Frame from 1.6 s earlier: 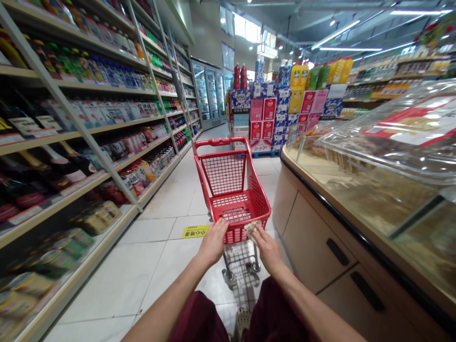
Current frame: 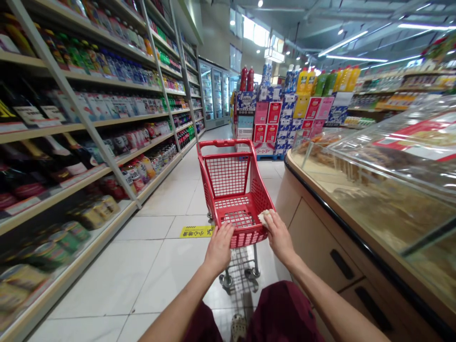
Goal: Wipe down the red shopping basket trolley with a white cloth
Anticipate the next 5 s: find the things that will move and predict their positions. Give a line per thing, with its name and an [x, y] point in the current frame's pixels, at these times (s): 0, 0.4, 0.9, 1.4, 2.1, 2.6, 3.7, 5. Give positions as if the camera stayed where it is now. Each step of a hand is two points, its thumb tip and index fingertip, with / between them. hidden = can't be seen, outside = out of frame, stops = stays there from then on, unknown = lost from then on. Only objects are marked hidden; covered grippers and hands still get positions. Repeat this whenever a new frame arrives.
white cloth: [265, 218] [267, 216] [256, 221] [240, 225] [276, 216] [266, 219] [249, 225] [253, 222]
right hand: [265, 227]/[259, 217] [271, 226]/[260, 216] [266, 230]/[256, 220] [254, 233]/[244, 223] [279, 227]/[269, 217] [273, 229]/[263, 218] [264, 235]/[253, 224] [268, 233]/[257, 222]

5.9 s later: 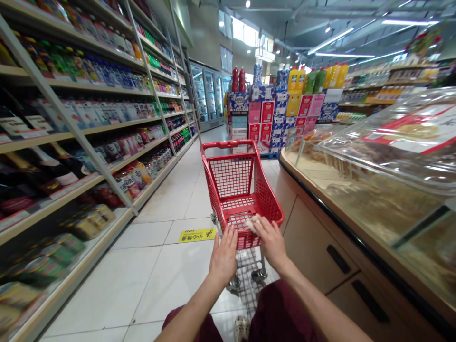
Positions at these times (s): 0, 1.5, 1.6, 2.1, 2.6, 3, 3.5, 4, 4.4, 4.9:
red shopping basket trolley: [240, 197] [240, 197] [239, 197] [240, 197] [239, 196] [240, 196] [241, 196] [240, 196] [241, 195] [231, 201]
white cloth: [253, 223] [268, 219] [245, 225] [244, 225] [250, 222] [243, 225] [249, 223] [254, 223] [267, 219] [271, 228]
left hand: [230, 254]/[237, 231] [230, 254]/[238, 231] [230, 254]/[238, 231] [229, 254]/[238, 232] [228, 255]/[238, 232] [229, 254]/[239, 231] [231, 254]/[238, 232] [227, 227]/[231, 222] [246, 232]/[245, 231] [239, 220]/[240, 216]
right hand: [265, 234]/[254, 224] [275, 230]/[265, 219] [262, 234]/[251, 224] [261, 235]/[250, 224] [264, 233]/[253, 222] [257, 234]/[245, 224] [265, 233]/[253, 222] [263, 233]/[252, 223] [280, 230]/[266, 217] [282, 233]/[269, 222]

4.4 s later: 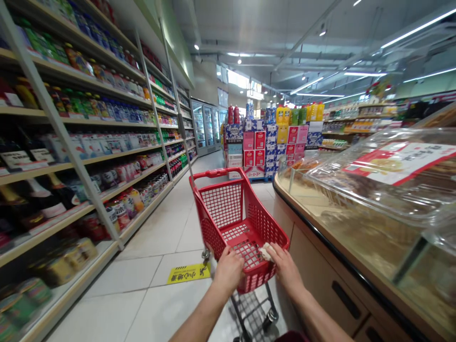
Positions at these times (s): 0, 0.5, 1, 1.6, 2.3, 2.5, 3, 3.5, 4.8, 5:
red shopping basket trolley: [237, 225] [227, 233] [218, 239] [211, 247] [212, 247] [212, 247] [213, 247] [215, 249] [220, 251] [220, 251]
white cloth: [266, 252] [271, 263] [283, 253] [276, 246] [267, 253] [284, 248] [260, 242] [245, 246] [200, 246] [203, 249]
left hand: [244, 269]/[242, 268] [236, 255]/[237, 250] [232, 258]/[235, 249] [222, 262]/[231, 252] [223, 263]/[231, 253] [224, 263]/[232, 252] [224, 264]/[232, 252] [206, 263]/[214, 253] [178, 270]/[183, 248] [167, 275]/[173, 248]
right hand: [280, 265]/[265, 250] [283, 269]/[268, 256] [292, 266]/[282, 252] [284, 254]/[282, 237] [277, 262]/[271, 245] [285, 258]/[278, 241] [271, 264]/[259, 245] [261, 264]/[248, 246] [210, 266]/[200, 248] [209, 268]/[197, 252]

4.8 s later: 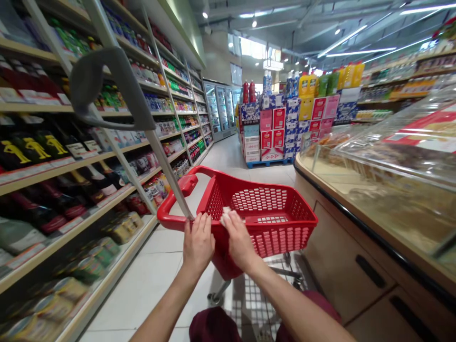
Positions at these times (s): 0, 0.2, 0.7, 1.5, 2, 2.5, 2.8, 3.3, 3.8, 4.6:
white cloth: [226, 215] [229, 218] [234, 218] [272, 216] [310, 215] [307, 215] [292, 214] [302, 215] [292, 213] [228, 210]
left hand: [209, 232]/[212, 216] [202, 235]/[204, 215] [198, 235]/[204, 214] [231, 235]/[234, 217] [245, 238]/[247, 218] [244, 239]/[245, 219] [245, 240]/[246, 219] [247, 242]/[246, 220] [248, 242]/[246, 220] [194, 226]/[192, 208]
right hand: [236, 231]/[226, 216] [235, 233]/[224, 219] [236, 230]/[226, 218] [279, 229]/[268, 217] [307, 225]/[298, 213] [305, 228]/[296, 214] [297, 229]/[286, 215] [302, 227]/[292, 211] [295, 228]/[284, 212] [234, 225]/[224, 209]

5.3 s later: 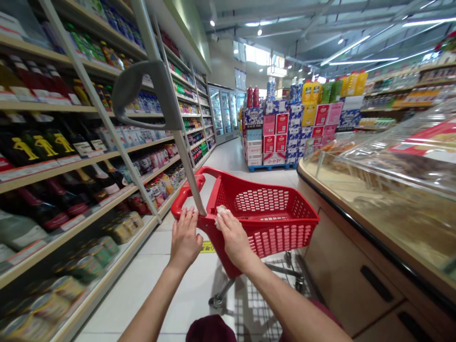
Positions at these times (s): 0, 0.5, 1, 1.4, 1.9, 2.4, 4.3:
white cloth: [221, 213] [249, 217] [274, 214] [279, 215] [302, 217] [296, 220] hidden
left hand: [196, 232]/[198, 211] [225, 237]/[228, 216] [235, 236]/[237, 216] [239, 236]/[241, 216] [239, 238]/[239, 217] [239, 241]/[239, 219] [251, 243]/[250, 221]
right hand: [229, 227]/[221, 215] [258, 226]/[249, 214] [279, 226]/[270, 215] [286, 227]/[277, 216] [305, 229]/[296, 216] [294, 225]/[286, 214] unknown

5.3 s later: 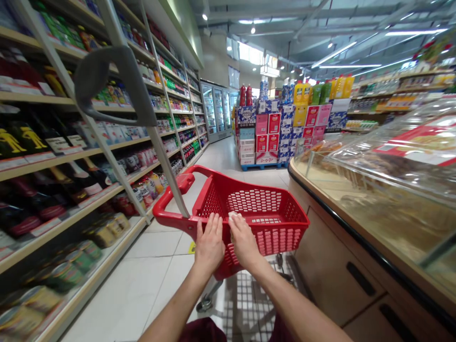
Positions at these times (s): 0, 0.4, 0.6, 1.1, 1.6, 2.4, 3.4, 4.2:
white cloth: [232, 217] [217, 219] [196, 214] [244, 220] [283, 221] [303, 217] [272, 235] [242, 241]
left hand: [220, 240]/[222, 219] [182, 232]/[181, 212] [180, 236]/[182, 213] [207, 239]/[211, 216] [223, 240]/[225, 219] [236, 243]/[238, 221] [229, 242]/[231, 219] [229, 247]/[230, 223]
right hand: [242, 231]/[234, 218] [218, 226]/[212, 213] [201, 228]/[197, 216] [245, 227]/[241, 217] [277, 223]/[274, 215] [302, 233]/[294, 217] [282, 247]/[272, 237] [255, 246]/[244, 233]

